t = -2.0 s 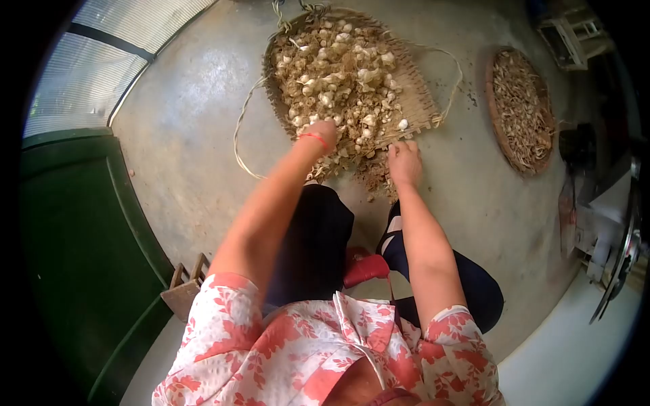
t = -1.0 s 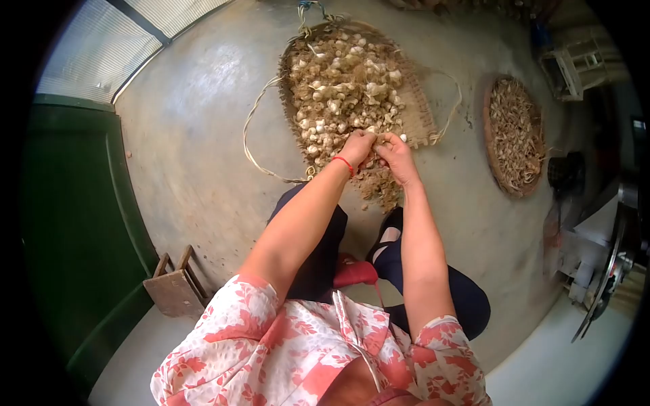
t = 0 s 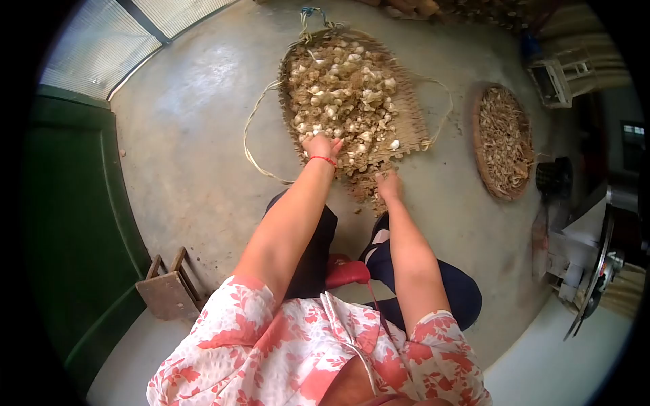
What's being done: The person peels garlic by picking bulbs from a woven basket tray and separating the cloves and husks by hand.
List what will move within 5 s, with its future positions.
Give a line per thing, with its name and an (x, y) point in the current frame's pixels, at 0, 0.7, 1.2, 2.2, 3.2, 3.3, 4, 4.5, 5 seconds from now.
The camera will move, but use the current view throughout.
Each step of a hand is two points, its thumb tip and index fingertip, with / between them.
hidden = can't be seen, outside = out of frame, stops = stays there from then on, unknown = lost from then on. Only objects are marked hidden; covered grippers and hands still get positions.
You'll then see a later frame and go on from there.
left hand: (319, 133)/(312, 135) (292, 123)/(293, 123) (302, 125)/(303, 124) (342, 115)/(339, 133) (342, 126)/(343, 130) (333, 127)/(334, 131) (311, 132)/(314, 135) (294, 127)/(294, 123) (326, 131)/(327, 129)
right hand: (380, 172)/(389, 170) (372, 120)/(378, 117) (350, 115)/(351, 115) (343, 129)/(350, 135) (377, 135)/(373, 135) (378, 147)/(377, 148) (396, 151)/(381, 157) (315, 118)/(321, 108) (364, 127)/(357, 126)

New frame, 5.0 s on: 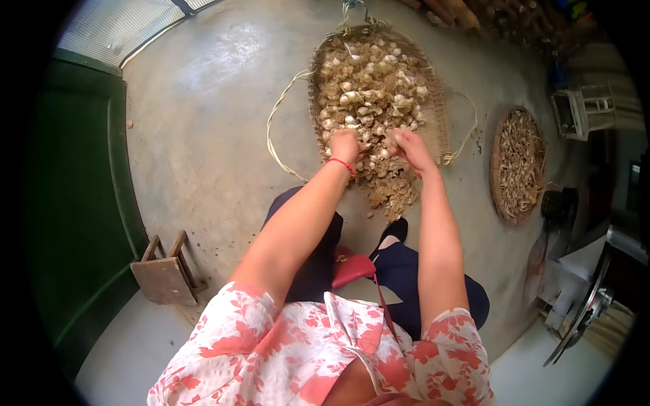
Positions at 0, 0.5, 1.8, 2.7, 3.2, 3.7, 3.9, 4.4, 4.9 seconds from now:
garlic bulb: hidden hidden hidden hidden hidden (370, 119) (371, 128) (392, 143) (375, 140)
left hand: (354, 132)/(354, 130) (337, 128)/(337, 124) (389, 138)/(386, 135) (373, 131)/(372, 137) (340, 129)/(328, 131) (329, 116)/(329, 120) (371, 122)/(368, 131) (385, 135)/(388, 150) (374, 134)/(367, 145)
right hand: (394, 135)/(386, 133) (335, 113)/(333, 105) (394, 137)/(382, 140) (408, 147)/(399, 151) (375, 130)/(377, 128) (369, 120)/(373, 116) (370, 136)/(371, 129) (394, 142)/(389, 146) (407, 155)/(409, 154)

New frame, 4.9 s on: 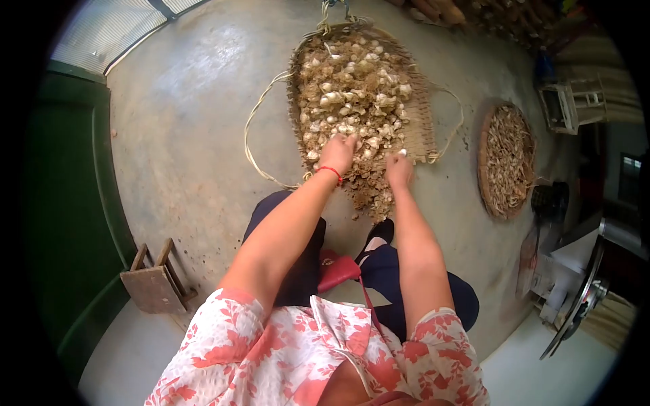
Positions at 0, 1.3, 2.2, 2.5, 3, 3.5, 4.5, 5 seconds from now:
garlic bulb: hidden hidden hidden (390, 122) (369, 122) (372, 138) (362, 143) hidden
left hand: (355, 136)/(349, 147) (362, 127)/(362, 136) (320, 127)/(307, 123) (351, 137)/(349, 140) (355, 124)/(351, 137) (370, 133)/(364, 156) (360, 145)/(355, 143) (323, 125)/(323, 124)
right hand: (390, 156)/(393, 154) (373, 131)/(367, 136) (398, 124)/(403, 121) (390, 123)/(398, 118) (371, 122)/(374, 125) (377, 138)/(363, 144) (364, 139)/(361, 148) (393, 165)/(398, 167)

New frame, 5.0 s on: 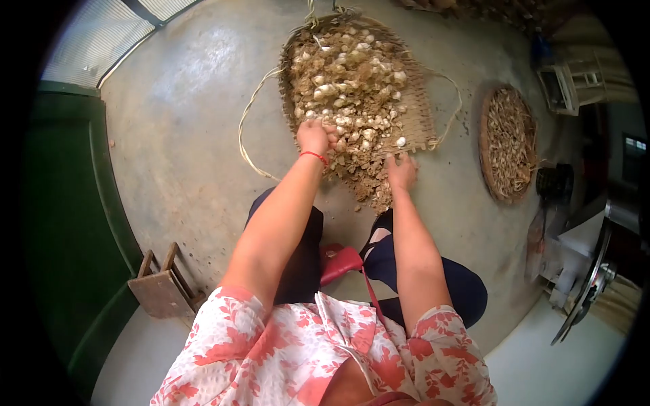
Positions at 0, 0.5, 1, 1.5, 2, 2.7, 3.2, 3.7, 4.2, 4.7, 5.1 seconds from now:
garlic bulb: hidden hidden hidden (371, 107) (362, 124) hidden hidden hidden hidden hidden hidden
left hand: (317, 118)/(317, 117) (314, 115)/(309, 115) (315, 115)/(312, 114) (327, 121)/(327, 121) (356, 116)/(359, 126) (320, 114)/(323, 118) (313, 122)/(307, 118) (329, 123)/(330, 129) (351, 126)/(359, 130) (324, 124)/(324, 128) (321, 135)/(319, 121)
right hand: (392, 154)/(397, 156) (398, 126)/(400, 121) (367, 115)/(371, 103) (369, 111)/(371, 104) (369, 117)/(362, 115) (366, 123)/(361, 129) (375, 121)/(377, 116) (377, 102)/(378, 102) (361, 136)/(357, 137) (388, 153)/(385, 151) (267, 105)/(268, 80)

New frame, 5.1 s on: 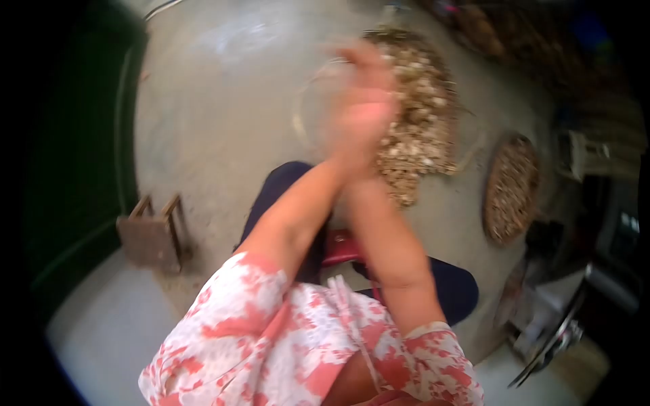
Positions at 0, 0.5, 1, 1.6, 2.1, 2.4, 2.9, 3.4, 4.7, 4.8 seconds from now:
garlic bulb: hidden hidden hidden (406, 135) (414, 151) (407, 162) (420, 163) hidden hidden hidden
left hand: (364, 130)/(365, 118) (370, 135)/(363, 128) (377, 131)/(375, 127) (403, 125)/(403, 136) (414, 143)/(410, 159) (408, 152)/(399, 164) (418, 158)/(410, 171) (372, 129)/(370, 140) (407, 130)/(403, 138) (404, 128)/(398, 139)
right hand: (366, 84)/(371, 64) (419, 101)/(415, 94) (421, 113)/(424, 117) (410, 133)/(408, 135) (420, 150)/(412, 149) (417, 160)/(411, 161) (417, 160)/(411, 163) (418, 159)/(421, 158) (411, 137)/(411, 133) (412, 135)/(407, 133)

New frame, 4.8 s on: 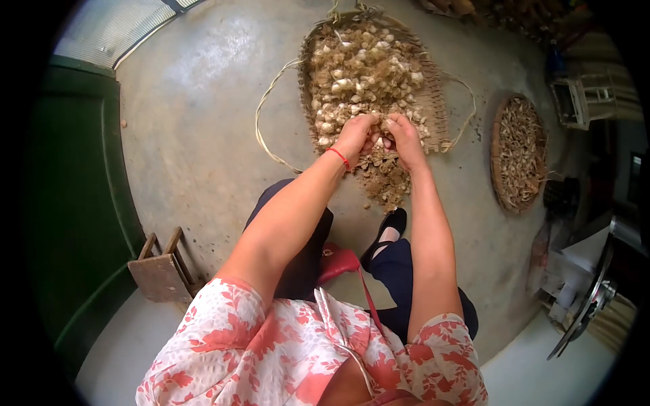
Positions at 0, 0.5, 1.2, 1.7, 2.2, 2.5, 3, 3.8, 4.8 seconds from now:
garlic bulb: (384, 123) (370, 121) hidden hidden hidden hidden hidden hidden hidden
large white garlic bulb: hidden hidden hidden hidden (398, 98) (394, 111) (377, 119) (391, 118) (382, 130)
left hand: (374, 115)/(371, 129) (367, 116)/(366, 131) (335, 123)/(337, 122) (312, 111)/(306, 108) (348, 111)/(347, 112) (380, 112)/(376, 105) (374, 110)/(361, 132) (349, 108)/(350, 114) (382, 116)/(369, 141)
right hand: (386, 121)/(382, 119) (370, 118)/(369, 122) (412, 159)/(410, 171) (360, 109)/(379, 101) (399, 112)/(399, 104) (405, 121)/(404, 110) (368, 125)/(375, 120) (399, 107)/(388, 113) (378, 132)/(373, 128)

